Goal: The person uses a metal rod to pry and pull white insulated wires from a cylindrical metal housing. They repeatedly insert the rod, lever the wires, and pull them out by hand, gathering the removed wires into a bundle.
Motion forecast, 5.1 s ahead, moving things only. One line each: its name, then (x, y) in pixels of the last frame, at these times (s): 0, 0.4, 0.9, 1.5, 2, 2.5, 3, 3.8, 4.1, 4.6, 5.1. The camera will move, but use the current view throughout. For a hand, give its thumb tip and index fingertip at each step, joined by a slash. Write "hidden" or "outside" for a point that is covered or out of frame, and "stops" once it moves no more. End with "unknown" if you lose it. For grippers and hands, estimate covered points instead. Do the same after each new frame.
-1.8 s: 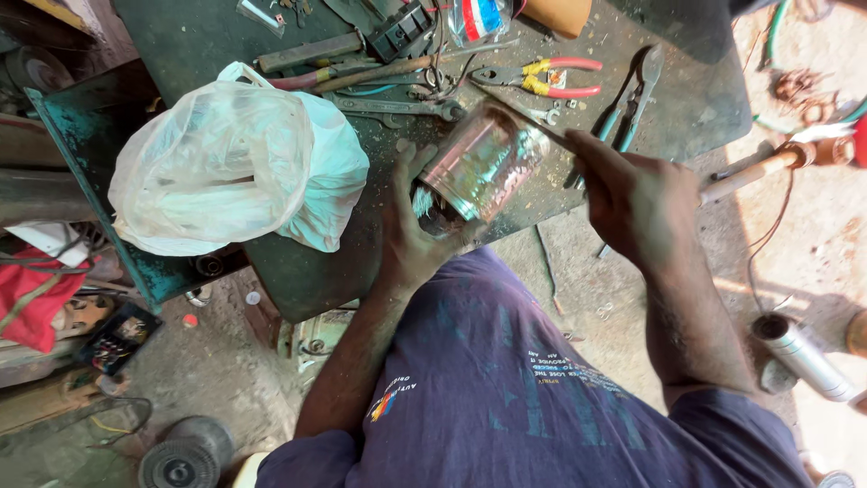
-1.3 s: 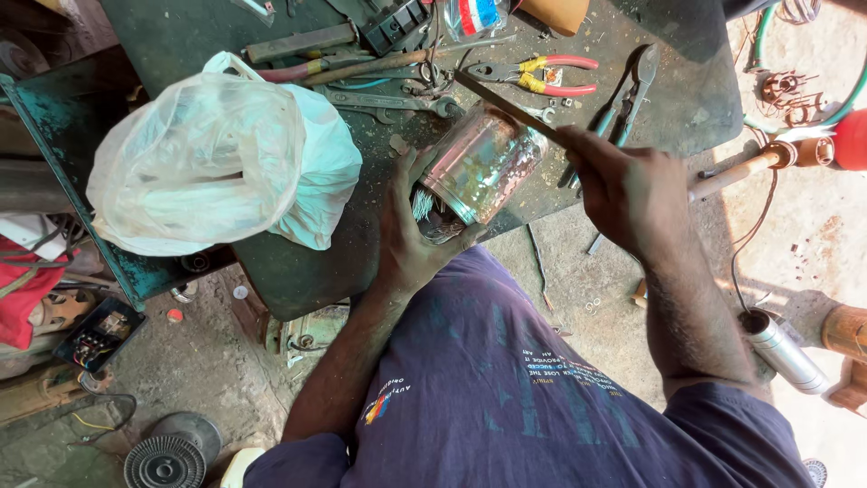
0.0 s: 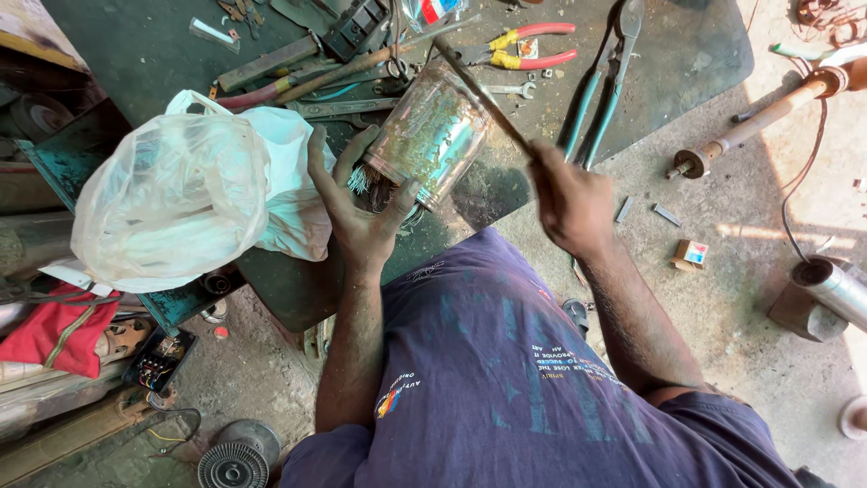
flat metal file: (484, 98) (508, 106) (508, 115) (497, 89) (489, 75) (492, 78) (484, 83) (443, 124) (425, 129) (433, 125) (438, 125)
left hand: (418, 185)/(319, 129) (412, 183)/(317, 132) (405, 176)/(318, 130) (404, 179)/(334, 131) (406, 183)/(338, 131) (404, 185)/(338, 133) (403, 182)/(338, 132) (400, 179)/(337, 130) (399, 177)/(334, 128) (400, 176)/(333, 128) (403, 176)/(340, 127)
right hand: (535, 176)/(534, 156) (549, 163)/(542, 136) (551, 162)/(544, 144) (525, 155)/(520, 145) (508, 153)/(506, 147) (502, 151)/(503, 141) (510, 148)/(507, 143) (481, 184)/(479, 172) (470, 188)/(469, 177) (471, 185)/(471, 180) (480, 181)/(481, 170)

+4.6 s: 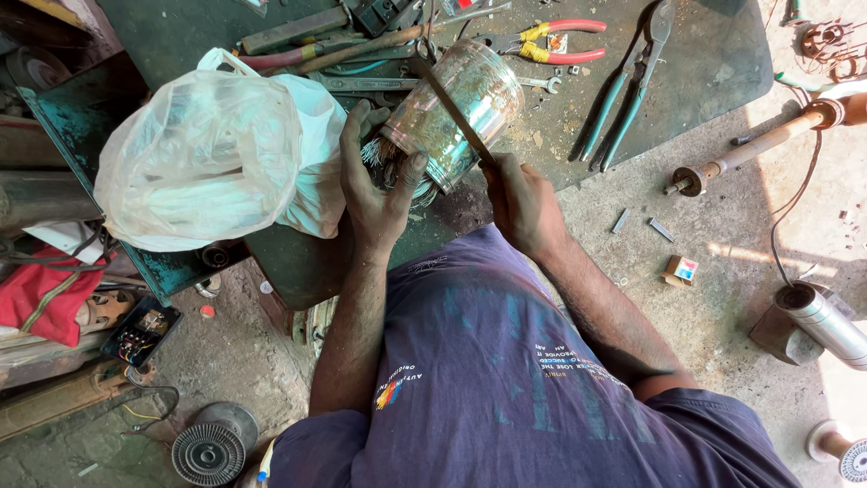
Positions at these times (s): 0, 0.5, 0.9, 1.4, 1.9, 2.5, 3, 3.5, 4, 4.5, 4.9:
cylindrical metal motor housing: (452, 115) (453, 113) (453, 114) (451, 118) (459, 119) (472, 137) (472, 141) (457, 114) (456, 106) (451, 96) (452, 111)
flat metal file: (455, 114) (460, 114) (458, 112) (444, 119) (443, 119) (480, 128) (481, 132) (462, 111) (432, 126) (470, 68) (547, 65)
left hand: (423, 158)/(360, 105) (425, 159)/(366, 106) (425, 159)/(364, 104) (425, 159)/(365, 105) (431, 163)/(377, 108) (431, 172)/(388, 121) (425, 176)/(395, 131) (440, 192)/(384, 120) (447, 184)/(382, 104) stops
right hand: (488, 176)/(489, 172) (497, 174)/(499, 163) (499, 172)/(492, 165) (489, 181)/(486, 178) (491, 183)/(494, 174) (481, 207)/(493, 156) (477, 213)/(499, 153) (489, 205)/(497, 156) (471, 205)/(463, 155) (498, 176)/(505, 128) (510, 147)/(513, 109)

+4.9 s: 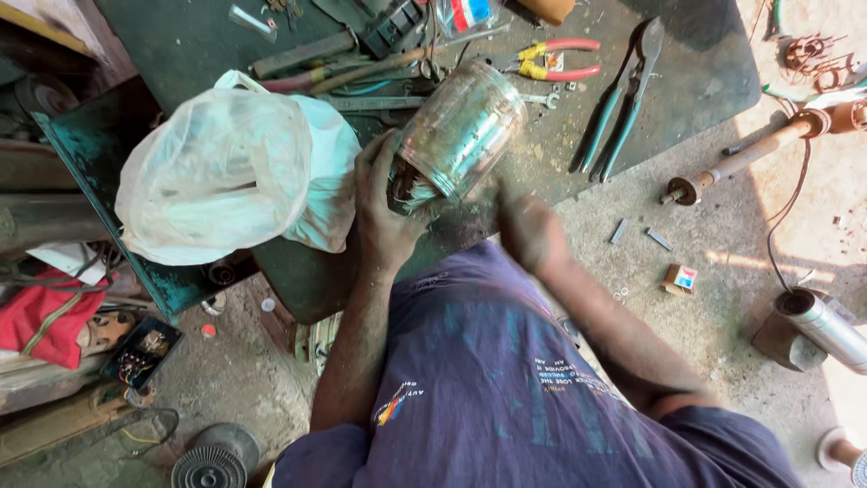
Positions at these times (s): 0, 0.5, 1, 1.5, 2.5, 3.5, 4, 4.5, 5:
cylindrical metal motor housing: (461, 130) (488, 130) stops
flat metal file: (552, 84) (669, 79) (579, 68) (604, 92) stops
left hand: (456, 199)/(391, 128) (390, 199)/(372, 159) (488, 118)/(427, 41) (474, 147)/(467, 71) (510, 207)/(543, 164) (563, 179)/(557, 146) (558, 132)/(569, 86) (572, 107)/(568, 81) (579, 133)/(588, 99)
right hand: (517, 163)/(519, 125) (636, 164)/(674, 128) (568, 162)/(588, 101) (575, 175)/(586, 137) (550, 209)/(562, 164) (512, 278)/(527, 224) (523, 270)/(540, 209) (492, 252)/(519, 186) (464, 211)/(503, 181)

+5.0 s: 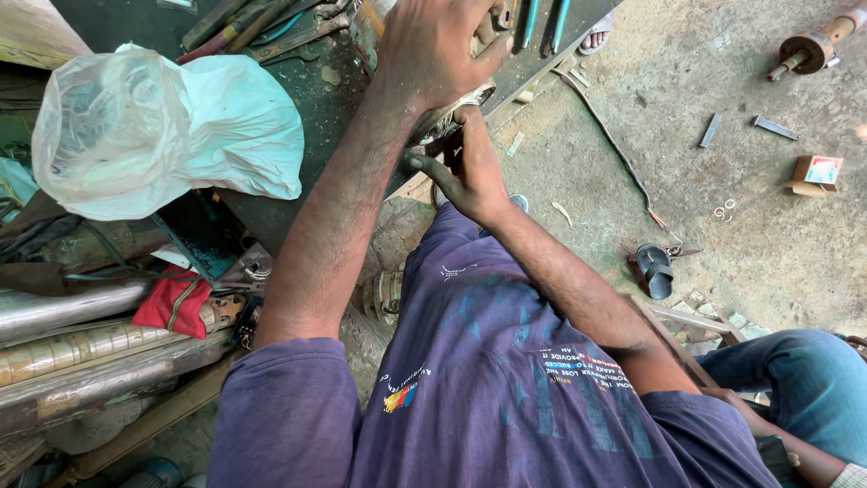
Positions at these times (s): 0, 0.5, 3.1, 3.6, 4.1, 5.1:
left hand: (505, 43)/(495, 3) (495, 27)/(475, 24) unknown
right hand: (416, 161)/(442, 120) (422, 148)/(446, 122) (444, 134)/(454, 102) (430, 124)/(443, 105) (441, 124)/(450, 109) (466, 133)/(469, 97)

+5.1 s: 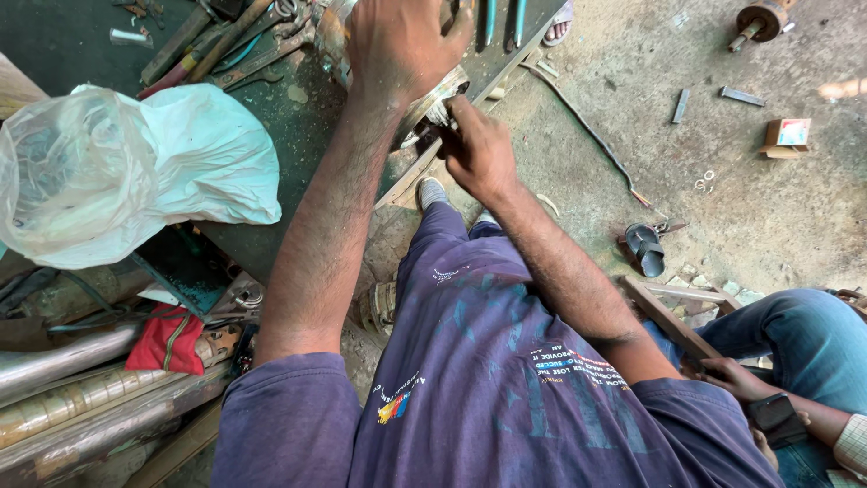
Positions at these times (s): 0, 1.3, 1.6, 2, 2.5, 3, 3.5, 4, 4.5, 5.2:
right hand: (449, 137)/(448, 101) (419, 117)/(445, 131) (429, 145)/(444, 136) (466, 164)/(455, 147) (474, 168)/(467, 155) (497, 186)/(504, 167) (507, 170)/(512, 144) (503, 154)/(492, 142) (518, 143)/(494, 156) (496, 183)/(498, 168)

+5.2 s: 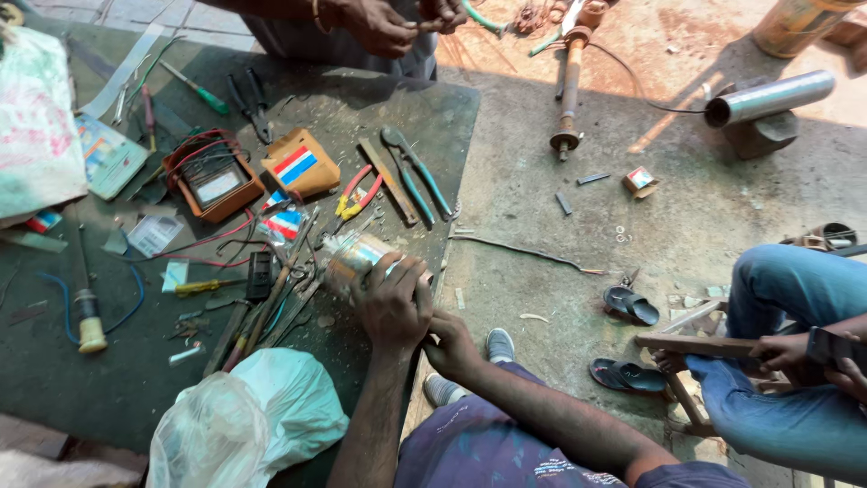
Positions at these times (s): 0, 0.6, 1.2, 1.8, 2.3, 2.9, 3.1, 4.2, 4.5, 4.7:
thin white insulated wire strands: hidden hidden hidden hidden hidden (362, 192) (340, 198) (336, 222) (370, 228) hidden
left hand: (425, 282)/(424, 268) (426, 283)/(423, 274) (426, 289)/(420, 281) (421, 279)/(414, 276) (409, 273)/(401, 273) (383, 250)/(377, 237) (379, 246)/(373, 236) (332, 246)/(346, 240) (336, 238)/(344, 223) (352, 238)/(353, 232)
right hand: (421, 338)/(413, 328) (429, 327)/(428, 325) (424, 327)/(421, 343) (432, 325)/(436, 338) (598, 321)/(588, 332) (385, 247)/(379, 244) (378, 254)/(368, 251) (436, 273)/(428, 269) (418, 313)/(410, 308) (403, 328)/(393, 312)

